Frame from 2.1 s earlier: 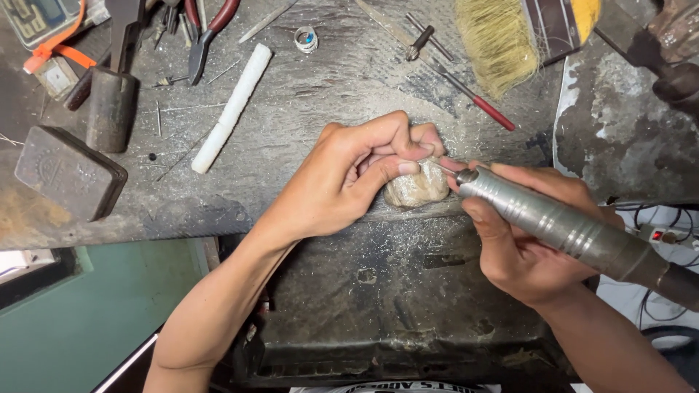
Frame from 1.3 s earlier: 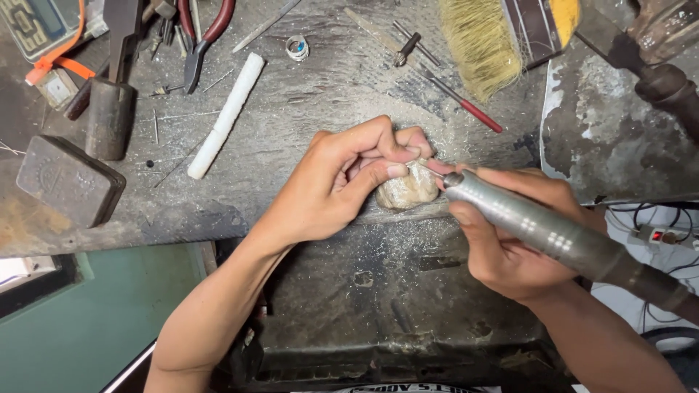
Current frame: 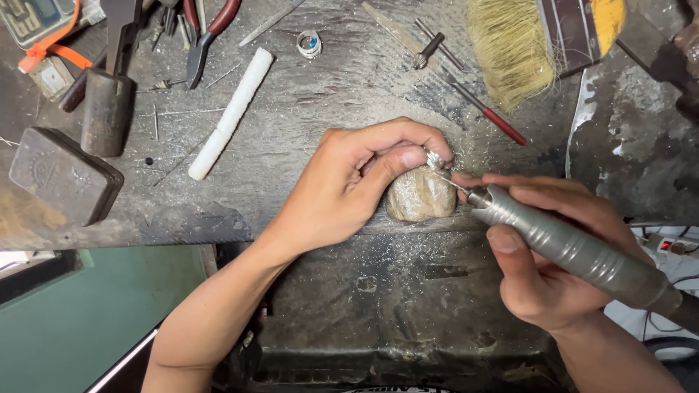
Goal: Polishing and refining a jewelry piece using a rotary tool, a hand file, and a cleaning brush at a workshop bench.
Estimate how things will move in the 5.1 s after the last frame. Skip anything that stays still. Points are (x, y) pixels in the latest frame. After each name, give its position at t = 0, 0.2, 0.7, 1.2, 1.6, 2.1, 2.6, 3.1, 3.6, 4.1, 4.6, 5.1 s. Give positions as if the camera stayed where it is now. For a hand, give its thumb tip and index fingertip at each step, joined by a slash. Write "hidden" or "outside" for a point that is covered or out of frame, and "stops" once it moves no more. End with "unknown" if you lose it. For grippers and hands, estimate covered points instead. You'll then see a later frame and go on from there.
silver rotary tool handpiece: (570, 246) (571, 249) (605, 222) (630, 173) (451, 61) (369, 33) (599, 217) (580, 223) (571, 241) (564, 253) (570, 246) (539, 269)
plain silver ring: (434, 159) (433, 159) (432, 159) (423, 170) (420, 171) (417, 173) (428, 168) (435, 172) stops
left hand: (421, 148)/(447, 154) (421, 150)/(447, 153) (420, 158)/(432, 152) (412, 184)/(421, 170) (407, 179)/(399, 187) (407, 182)/(404, 180) (414, 176)/(434, 163) (422, 173)/(412, 181) (423, 172)/(415, 181) (426, 176)/(411, 184) (426, 174)/(407, 185) (424, 175)/(417, 181)
right hand: (497, 228)/(521, 191) (498, 231)/(519, 192) (557, 217)/(580, 178) (564, 164)/(600, 135) (370, 78)/(383, 31) (300, 63)/(311, 20) (546, 212)/(565, 171) (522, 205)/(549, 176) (496, 213)/(520, 183) (471, 225)/(502, 190) (487, 222)/(520, 190) (460, 240)/(507, 205)

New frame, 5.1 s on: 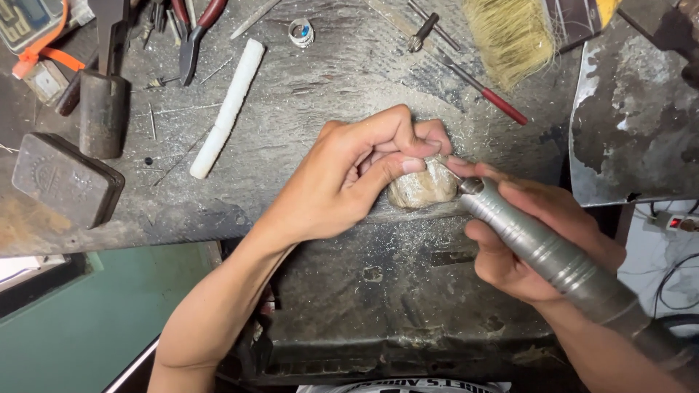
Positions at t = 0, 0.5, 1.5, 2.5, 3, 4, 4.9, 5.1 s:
silver rotary tool handpiece: (544, 250) (539, 255) (562, 240) (558, 243) (569, 240) (560, 224) (578, 201) (575, 201)
plain silver ring: (433, 157) (432, 161) (432, 159) (433, 161) (432, 157) (427, 138) stops
left hand: (422, 161)/(416, 167) (424, 164)/(412, 170) (423, 161)/(408, 168) (426, 163)/(410, 169) (417, 159)/(423, 159) (414, 135)/(415, 141) (424, 141)/(439, 125) (427, 145)/(432, 126)
right hand: (463, 225)/(509, 187) (456, 221)/(490, 187) (477, 213)/(514, 178) (459, 211)/(500, 171) (488, 218)/(526, 180) (479, 205)/(507, 171) (505, 185)/(542, 148) (504, 183)/(538, 150)

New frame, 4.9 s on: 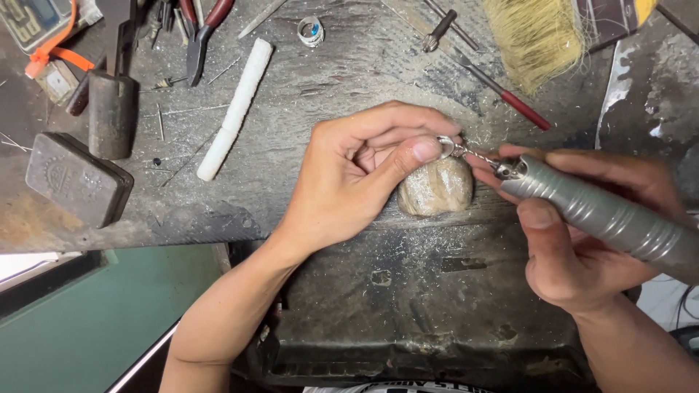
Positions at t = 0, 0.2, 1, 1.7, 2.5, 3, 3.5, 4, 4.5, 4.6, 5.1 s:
silver rotary tool handpiece: (606, 216) (601, 216) (621, 197) (599, 227) (592, 228) (596, 229) (598, 233) (615, 242) (596, 230) (595, 228) (593, 223)
plain silver ring: (446, 146) (442, 147) (441, 166) (444, 164) (446, 168) (448, 168) (449, 170) (448, 166) (443, 157) (443, 155) (443, 148)
left hand: (438, 148)/(454, 131) (441, 152)/(447, 132) (445, 179)/(450, 164) (436, 173)/(425, 173) (439, 174)/(414, 180) (442, 172)/(406, 181) (441, 175)/(418, 180) (435, 167)/(435, 170) (431, 153)/(436, 155) (428, 150)/(437, 155) (427, 146)/(436, 149)
right hand: (525, 196)/(567, 157) (524, 195)/(562, 159) (555, 192)/(582, 155) (511, 219)/(533, 182) (497, 215)/(535, 167) (498, 215)/(535, 168) (487, 214)/(521, 170) (509, 221)/(549, 172) (498, 218)/(523, 174) (499, 220)/(525, 173) (500, 214)/(528, 174)

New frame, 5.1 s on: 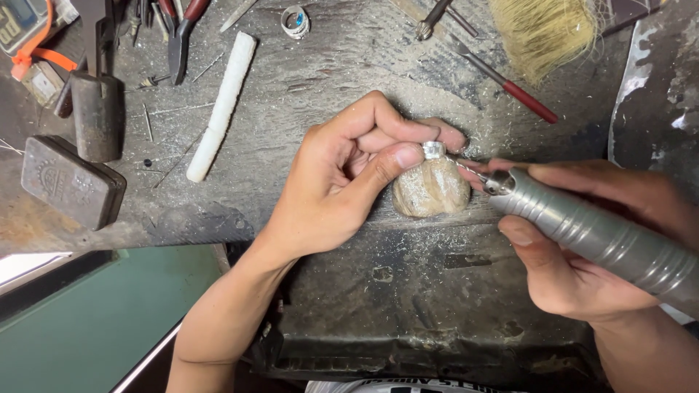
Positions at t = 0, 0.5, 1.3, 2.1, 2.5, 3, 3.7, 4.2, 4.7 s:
silver rotary tool handpiece: (598, 233) (604, 216) (571, 241) (571, 241) (649, 175) (575, 169) stops
plain silver ring: (434, 150) (430, 139) (425, 138) (417, 136) (412, 153) (410, 159) (414, 172) (470, 197) (466, 189)
red-handled flat hand file: (474, 60) (474, 60) (474, 60) (474, 60) (474, 60) (474, 60) (443, 37) (577, 140) (538, 239)
left hand: (416, 148)/(426, 151) (414, 141)/(422, 112) (409, 139)/(385, 152) (406, 127)/(418, 118) (425, 175)/(417, 122) (422, 177)/(421, 142) (428, 192)/(412, 160) (495, 214)/(486, 186) (464, 206)/(480, 186)
right hand: (500, 216)/(530, 173) (504, 203)/(533, 159) (481, 244)/(485, 178) (481, 247)/(488, 180) (574, 184)/(583, 131) (561, 289)/(535, 277) (540, 85)/(497, 50) (611, 178)/(622, 157) (536, 252)/(556, 244)

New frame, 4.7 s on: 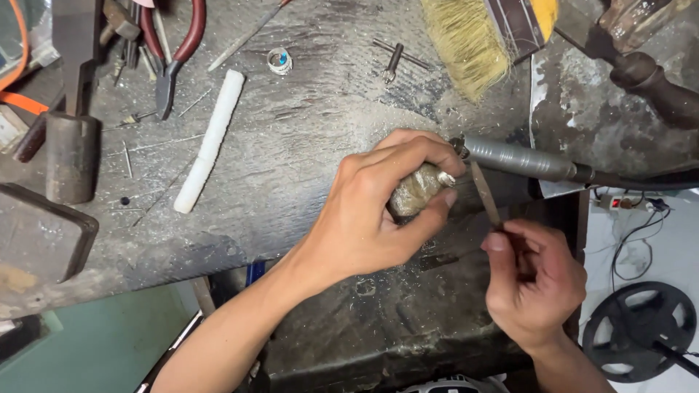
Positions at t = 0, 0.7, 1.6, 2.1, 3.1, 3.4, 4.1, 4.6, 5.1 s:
red-handled flat hand file: (497, 224) (494, 223) (456, 181) (494, 219) (494, 225) (447, 172) (495, 227) (492, 225) (550, 116)
left hand: (447, 194)/(458, 175) (445, 194)/(453, 174) (442, 196)/(463, 175) (445, 194)/(455, 177) (445, 193)/(460, 175) (441, 193)/(462, 170) (450, 192)/(459, 178) (450, 193)/(460, 180) (455, 182)/(464, 164)
right hand: (498, 234)/(510, 226) (496, 229)/(499, 221) (479, 184)/(460, 184) (511, 219)/(495, 224) (519, 226)/(498, 230) (492, 186)/(458, 178) (526, 230)/(501, 230) (520, 229)/(498, 229) (557, 112)/(536, 117)

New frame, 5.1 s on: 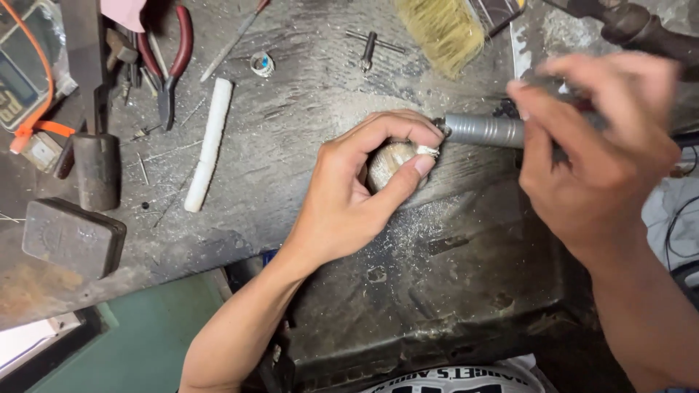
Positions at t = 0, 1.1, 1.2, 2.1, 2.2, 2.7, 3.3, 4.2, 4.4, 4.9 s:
silver rotary tool handpiece: (497, 132) (566, 162) (547, 145) (525, 185) (524, 189) (528, 182) (528, 182) (534, 177) (532, 179) (529, 188)
plain silver ring: (427, 152) (392, 150) (392, 145) (395, 148) stops
red-handled flat hand file: (535, 85) (498, 105) stops
left hand: (429, 160)/(435, 141) (387, 156)/(399, 150) (392, 156)/(403, 128) (388, 148)/(374, 162) (387, 147)/(373, 161) (393, 148)/(380, 161) (397, 151)/(374, 166) (390, 146)/(386, 155) (389, 148)/(387, 154) (392, 148)/(383, 158)
right hand: (540, 80)/(515, 88) (530, 181)/(570, 131) (525, 156)/(567, 131) (464, 177)/(462, 149) (462, 186)/(495, 151) (461, 177)/(486, 145) (453, 181)/(491, 141) (471, 180)/(509, 145) (468, 182)/(501, 144) (452, 186)/(478, 152)

